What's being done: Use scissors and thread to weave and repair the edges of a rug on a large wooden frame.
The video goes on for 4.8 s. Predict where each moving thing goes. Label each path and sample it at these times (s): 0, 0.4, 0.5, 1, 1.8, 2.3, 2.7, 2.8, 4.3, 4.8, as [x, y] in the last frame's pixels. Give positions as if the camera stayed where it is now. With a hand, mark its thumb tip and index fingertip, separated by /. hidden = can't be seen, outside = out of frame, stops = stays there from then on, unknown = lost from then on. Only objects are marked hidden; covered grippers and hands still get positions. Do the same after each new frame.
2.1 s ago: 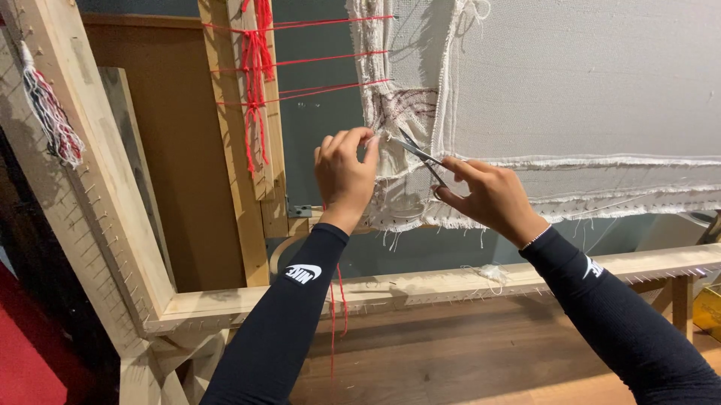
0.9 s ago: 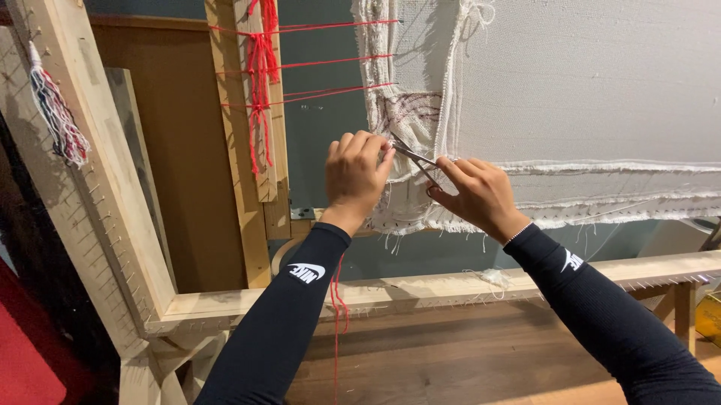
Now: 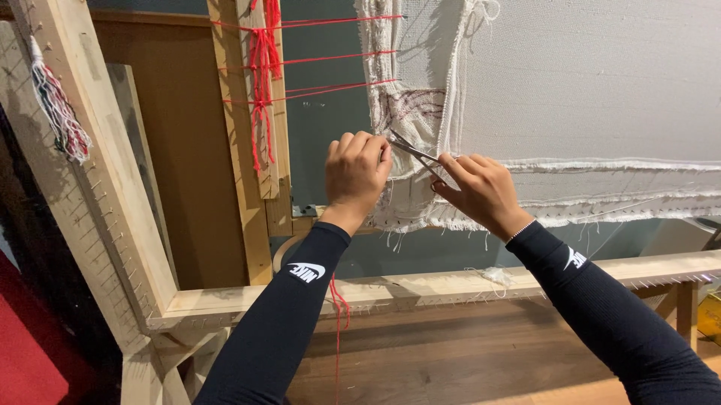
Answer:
small steel scissors: [419, 155] [424, 162] [425, 163] [419, 155] [414, 155] [421, 144] [413, 136] [411, 133] [423, 140] [434, 141]
left hand: [388, 148]/[383, 148] [389, 154]/[372, 155] [391, 153]/[368, 146] [384, 146]/[372, 116] [383, 144]/[378, 146] [378, 131]/[367, 137] [364, 114]/[360, 120] [360, 114]/[356, 120] [361, 125]/[354, 128] [387, 125]/[383, 120]
right hand: [433, 184]/[441, 158] [437, 189]/[445, 163] [436, 192]/[445, 164] [434, 184]/[443, 160] [427, 180]/[434, 155] [435, 176]/[446, 151] [430, 166]/[440, 138] [429, 162]/[437, 135] [443, 157]/[434, 154] [454, 154]/[439, 166]

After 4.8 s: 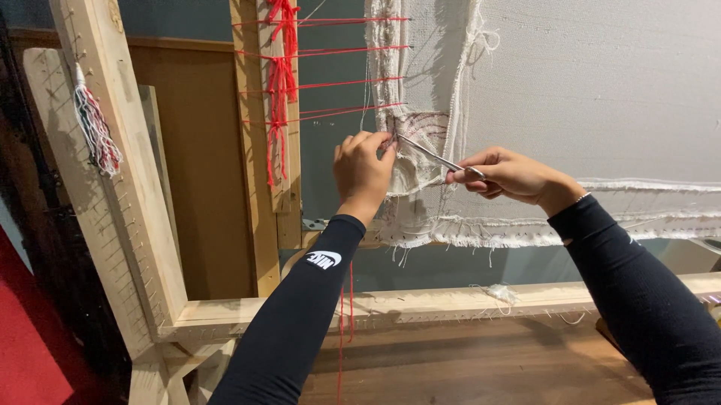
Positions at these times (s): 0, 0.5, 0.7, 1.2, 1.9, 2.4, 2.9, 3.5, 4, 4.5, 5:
small steel scissors: [439, 160] [429, 166] [430, 173] [431, 167] [430, 167] [455, 206] [450, 208] [440, 206] [459, 236] [470, 234] [486, 211]
long red yarn strand: [346, 306] [343, 307] [342, 304] [342, 305] [344, 306] [347, 310] [354, 308] [354, 305] [349, 319] [347, 301] [410, 286]
left hand: [394, 145]/[390, 140] [388, 146]/[383, 147] [382, 145]/[380, 146] [382, 146]/[382, 147] [387, 146]/[387, 146] [407, 197]/[397, 206] [403, 208]/[397, 212] [412, 220]/[408, 221] [419, 277]/[406, 264] [424, 198]/[427, 211] [410, 200]/[406, 198]
right hand: [459, 172]/[444, 183] [448, 180]/[434, 190] [448, 186]/[434, 194] [452, 195]/[448, 175] [450, 192]/[445, 171] [481, 229]/[471, 212] [472, 226]/[458, 224] [459, 223]/[448, 225] [484, 257]/[479, 261] [434, 264]/[437, 266] [434, 213]/[424, 230]

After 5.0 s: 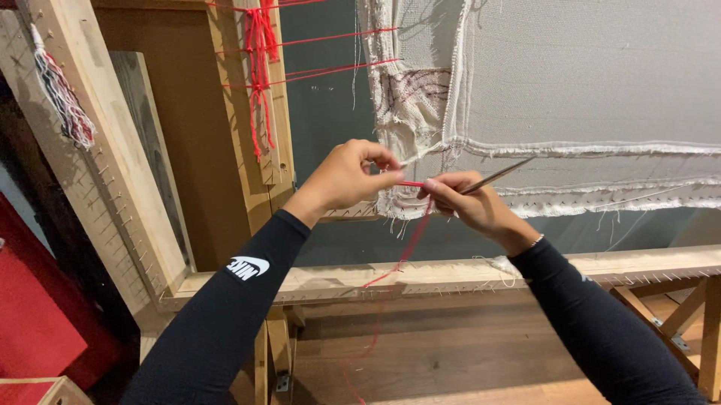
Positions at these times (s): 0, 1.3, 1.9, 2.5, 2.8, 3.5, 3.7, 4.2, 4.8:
small steel scissors: [484, 181] [451, 124] [478, 95] [459, 103] [444, 116] [445, 119] [447, 118] [435, 115] [435, 118]
long red yarn strand: [403, 259] [332, 264] [340, 254] [341, 258] [339, 253] [338, 258] stops
left hand: [403, 171]/[400, 168] [396, 112]/[392, 110] [404, 122]/[403, 121] [404, 119]/[405, 123] [406, 120]/[401, 119] [403, 120]/[403, 119] [403, 120]/[402, 118] [399, 125]/[397, 118] [393, 110]/[393, 113]
right hand: [430, 184]/[419, 202] [466, 138]/[452, 127] [491, 121]/[456, 98] [464, 102]/[451, 103] [429, 112]/[429, 104] [428, 116]/[430, 111] [429, 115]/[430, 110] [416, 108]/[414, 98] [406, 115]/[406, 102]

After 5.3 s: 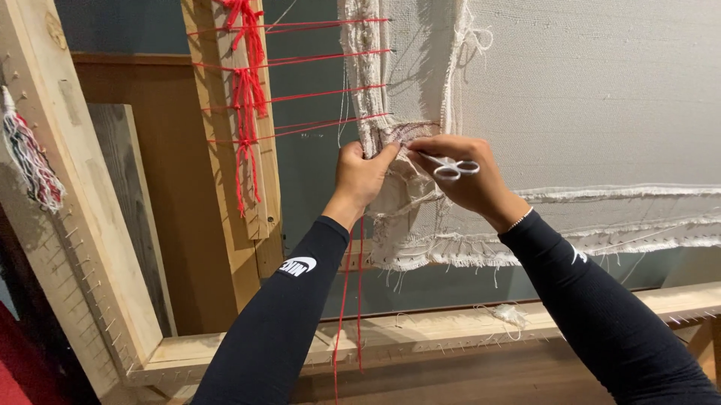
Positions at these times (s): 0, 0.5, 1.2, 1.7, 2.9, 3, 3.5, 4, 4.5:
small steel scissors: [438, 163] [442, 156] [452, 135] [465, 137] [435, 137] [426, 138] [441, 157] [442, 128] [430, 137]
right hand: [413, 158]/[410, 146] [413, 154]/[410, 143] [422, 143]/[420, 134] [434, 142]/[431, 133] [406, 145]/[405, 134] [407, 143]/[406, 134] [412, 160]/[407, 147] [422, 136]/[420, 129] [416, 143]/[410, 134]

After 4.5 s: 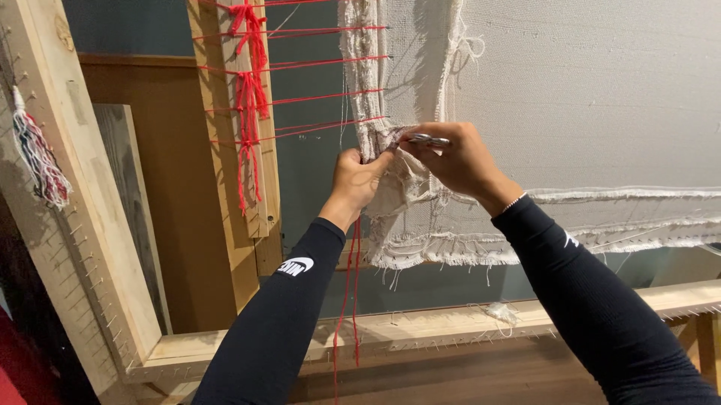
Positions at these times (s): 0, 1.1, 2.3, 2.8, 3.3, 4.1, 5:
small steel scissors: [421, 139] [424, 152] [443, 137] [418, 157] [501, 142] [441, 136] [407, 137]
long red yarn strand: [349, 292] [346, 291] [377, 278] [360, 271] [304, 231] [410, 266] [389, 267]
left hand: [391, 152]/[384, 164] [389, 153]/[387, 158] [373, 117]/[385, 120] [388, 134]/[399, 123] [341, 154]/[344, 154] [375, 216]/[384, 199] [387, 150]/[385, 154]
right hand: [408, 145]/[402, 136] [414, 158]/[398, 146] [416, 163]/[412, 172] [391, 184]/[386, 186] [480, 165]/[473, 179] [414, 151]/[406, 139] [396, 143]/[408, 142]

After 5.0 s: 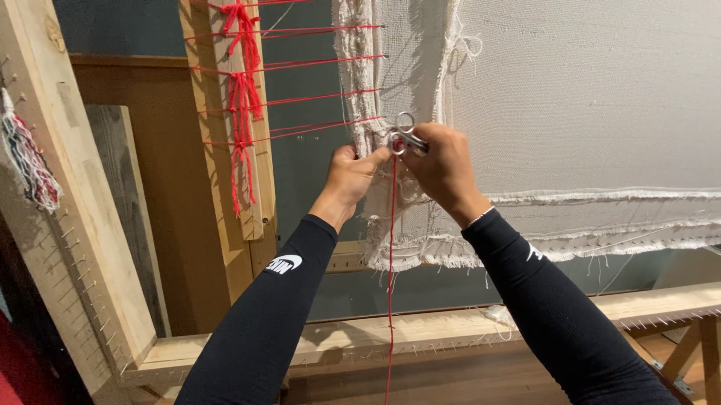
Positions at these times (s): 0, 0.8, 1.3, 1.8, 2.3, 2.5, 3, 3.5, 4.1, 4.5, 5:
small steel scissors: [410, 137] [389, 166] [424, 149] [454, 136] [452, 138] [451, 139] [448, 142] [448, 143] [450, 139] stops
right hand: [398, 143]/[410, 143] [396, 155]/[393, 143] [411, 159]/[404, 136] [446, 132]/[420, 141] [440, 138]/[430, 134] [438, 138]/[428, 134] [424, 141]/[419, 137] [431, 140]/[424, 137] stops

